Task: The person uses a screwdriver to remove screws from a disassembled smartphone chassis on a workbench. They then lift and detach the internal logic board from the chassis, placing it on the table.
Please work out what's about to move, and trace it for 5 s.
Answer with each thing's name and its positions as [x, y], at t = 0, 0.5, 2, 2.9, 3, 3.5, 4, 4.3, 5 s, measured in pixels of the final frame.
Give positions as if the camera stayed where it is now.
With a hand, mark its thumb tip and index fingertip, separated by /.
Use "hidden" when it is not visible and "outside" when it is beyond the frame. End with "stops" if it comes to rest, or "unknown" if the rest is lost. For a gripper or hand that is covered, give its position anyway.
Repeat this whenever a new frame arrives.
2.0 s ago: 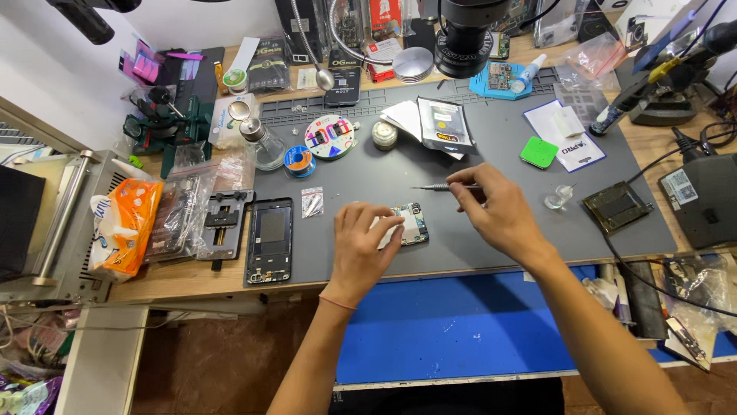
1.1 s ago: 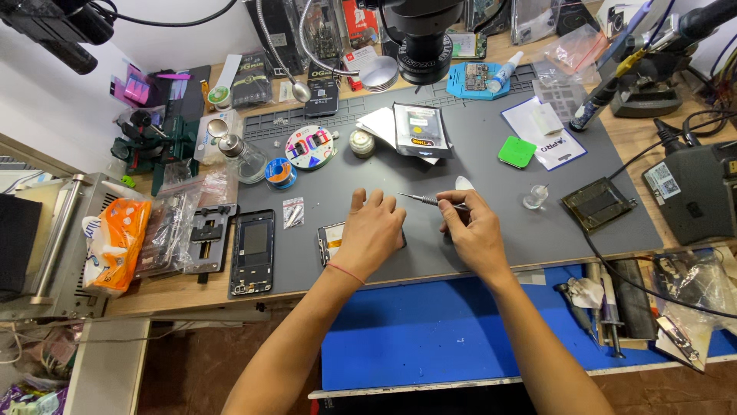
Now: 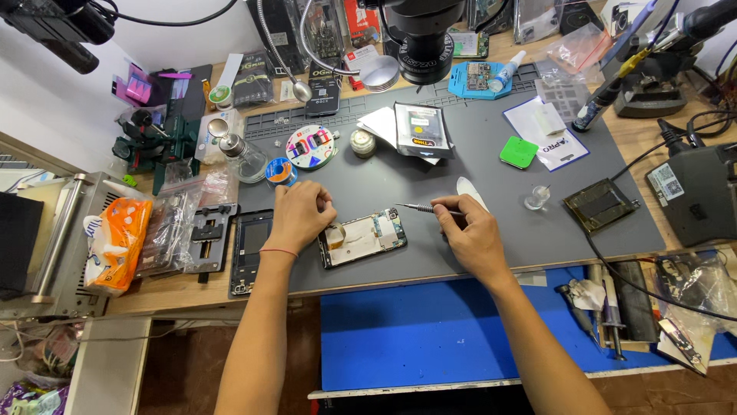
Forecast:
precision screwdriver: [432, 210] [425, 209] [410, 203] [385, 206] [382, 204] [384, 204] [387, 201] [397, 194] [403, 206]
left hand: [329, 208]/[326, 206] [385, 237]/[377, 207] [397, 253]/[380, 197] [396, 254]/[379, 198] [399, 252]/[382, 197] [389, 214]/[388, 210] [392, 212]/[388, 207] [392, 210]/[389, 207] [358, 197]/[349, 200]
right hand: [437, 207]/[434, 206] [425, 210]/[428, 205] [409, 203]/[412, 200] [391, 192]/[396, 188] [387, 197]/[388, 189] [383, 199]/[379, 177] [385, 191]/[390, 174] [401, 184]/[408, 178] [405, 195]/[413, 192]

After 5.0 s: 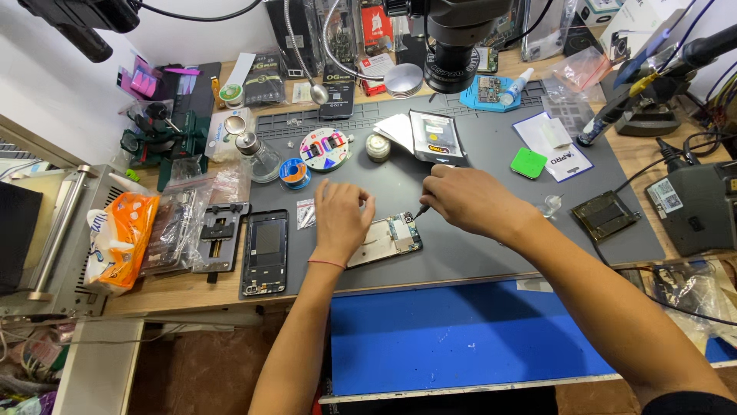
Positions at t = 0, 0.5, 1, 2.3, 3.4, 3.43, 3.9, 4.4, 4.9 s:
precision screwdriver: [424, 209] [419, 212] hidden [451, 212] [444, 222] stops
left hand: [373, 199]/[364, 202] [348, 201]/[344, 203] [387, 209]/[388, 202] [412, 219]/[409, 217] [408, 216]/[405, 213] stops
right hand: [428, 198]/[434, 196] [424, 200]/[431, 200] [418, 199]/[427, 197] [454, 206]/[459, 204] [446, 224]/[451, 219] stops

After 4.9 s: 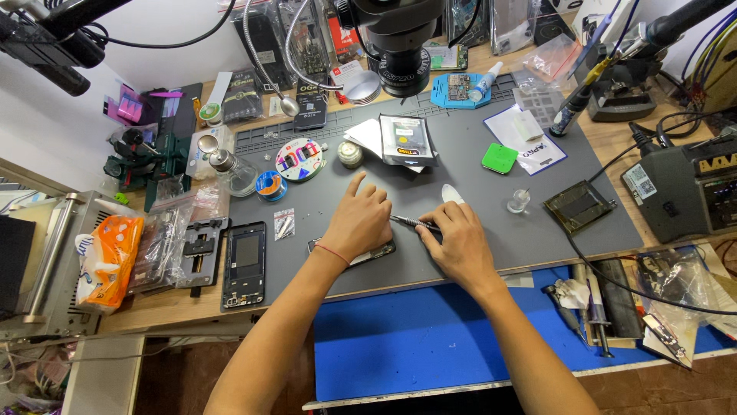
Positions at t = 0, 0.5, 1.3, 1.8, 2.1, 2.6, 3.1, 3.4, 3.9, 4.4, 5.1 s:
small silver metal bracket: hidden hidden hidden hidden hidden hidden hidden hidden hidden [343, 203] [324, 207]
left hand: [383, 221]/[382, 214] [386, 225]/[382, 221] [382, 218]/[378, 214] [332, 214]/[325, 214] [362, 223]/[366, 212] [376, 231]/[377, 219] [378, 230]/[376, 220] [374, 230]/[374, 218] [379, 233]/[375, 218] [354, 206]/[351, 205] [361, 266]/[350, 220]

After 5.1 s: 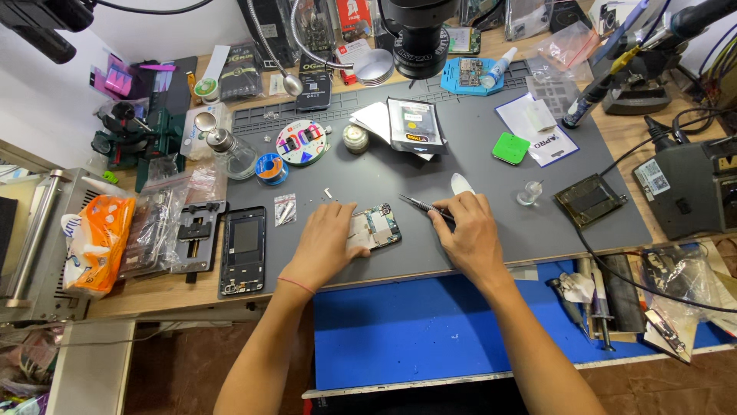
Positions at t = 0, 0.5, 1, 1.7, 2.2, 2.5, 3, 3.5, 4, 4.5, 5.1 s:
precision screwdriver: [431, 209] [427, 208] [418, 204] hidden hidden hidden [413, 205] [412, 210] [411, 218] [395, 214] [396, 212]
opened smartphone chassis: [360, 233] [356, 225] [378, 233] [383, 241] [386, 241] [379, 242] [354, 250] [354, 233] [351, 234] stops
phone logic board: [383, 225] [375, 205] [364, 203] [369, 216] [375, 216] [369, 213] [352, 216] [353, 203] [351, 204] [351, 207] [346, 204]
left hand: [363, 255]/[353, 207] [374, 242]/[354, 201] [361, 221]/[369, 200] [366, 240]/[380, 222] [369, 243]/[383, 229] [356, 233]/[374, 218] [333, 229]/[356, 211] [325, 208]/[372, 201] [324, 212]/[369, 202] [328, 219]/[364, 202] [323, 217]/[360, 200]
right hand: [432, 212]/[436, 208] [430, 212]/[435, 203] [407, 196]/[403, 193] [382, 199]/[388, 202] [381, 198]/[387, 205] [382, 196]/[384, 198] [403, 203]/[401, 195] [401, 212]/[397, 200] [388, 213]/[385, 210] [370, 211]/[380, 217] [374, 213]/[369, 216]

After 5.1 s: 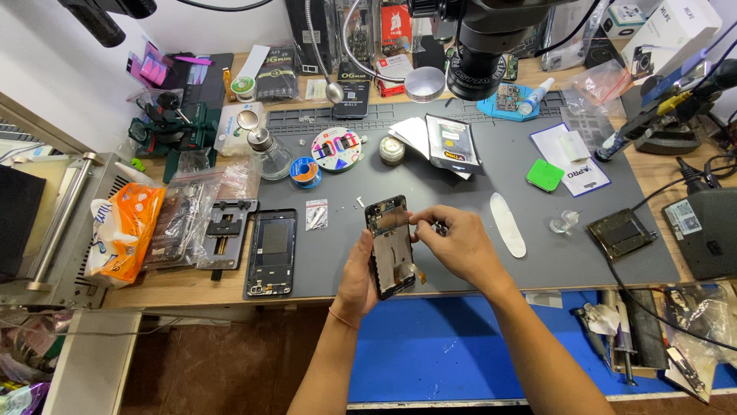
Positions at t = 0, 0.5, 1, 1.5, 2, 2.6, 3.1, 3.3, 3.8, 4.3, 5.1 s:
precision screwdriver: [440, 228] [443, 225] [441, 228] [437, 230] [430, 230] [428, 229] [439, 220] [439, 214] [436, 206] [445, 204] [437, 199]
left hand: [368, 227]/[403, 213] [354, 219]/[403, 216] [358, 223]/[402, 218] [358, 224]/[403, 225] [360, 221]/[404, 220] [361, 222]/[402, 221] [365, 219]/[405, 221] [362, 222]/[409, 226] [360, 218]/[412, 225] [366, 220]/[415, 226] [367, 223]/[412, 224]
right hand: [418, 228]/[412, 230] [411, 223]/[411, 228] [417, 219]/[409, 205] [414, 219]/[406, 212] [411, 216]/[403, 209] [412, 213]/[404, 205] [408, 213]/[410, 207] [410, 208]/[414, 213] [414, 208]/[418, 223] [422, 195]/[419, 202] [419, 195]/[416, 210]

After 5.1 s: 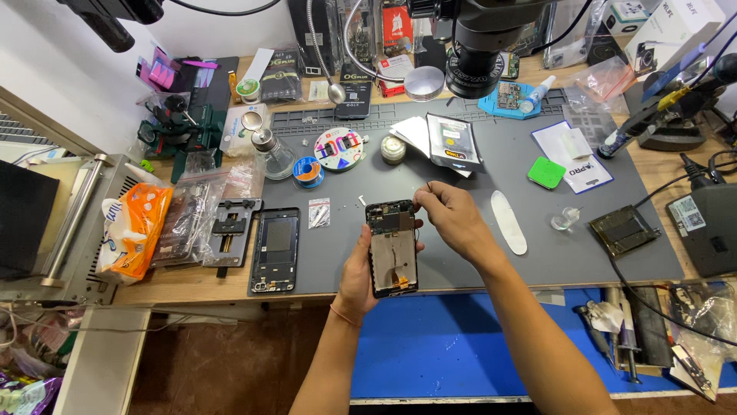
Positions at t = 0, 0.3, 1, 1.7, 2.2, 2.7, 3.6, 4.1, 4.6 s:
precision screwdriver: [436, 196] [436, 203] [439, 204] [443, 203] [460, 210] [463, 207] [420, 256] [421, 250] [429, 243]
phone logic board: [391, 218] [387, 215] [389, 215] [392, 217] [407, 215] [438, 192] [443, 212] stops
left hand: [367, 220]/[411, 221] [363, 219]/[409, 222] [362, 216]/[409, 222] [364, 221]/[406, 220] [360, 223]/[399, 215] [358, 220]/[400, 209] [364, 229]/[394, 214] [367, 226]/[399, 214] [362, 227]/[393, 213]
right hand: [418, 193]/[416, 208] [405, 205]/[410, 202] [407, 203]/[410, 198] [410, 204]/[413, 200] [427, 201]/[428, 197] [449, 194]/[448, 185] [404, 233]/[400, 231] [407, 224]/[406, 225] [407, 226]/[403, 224]

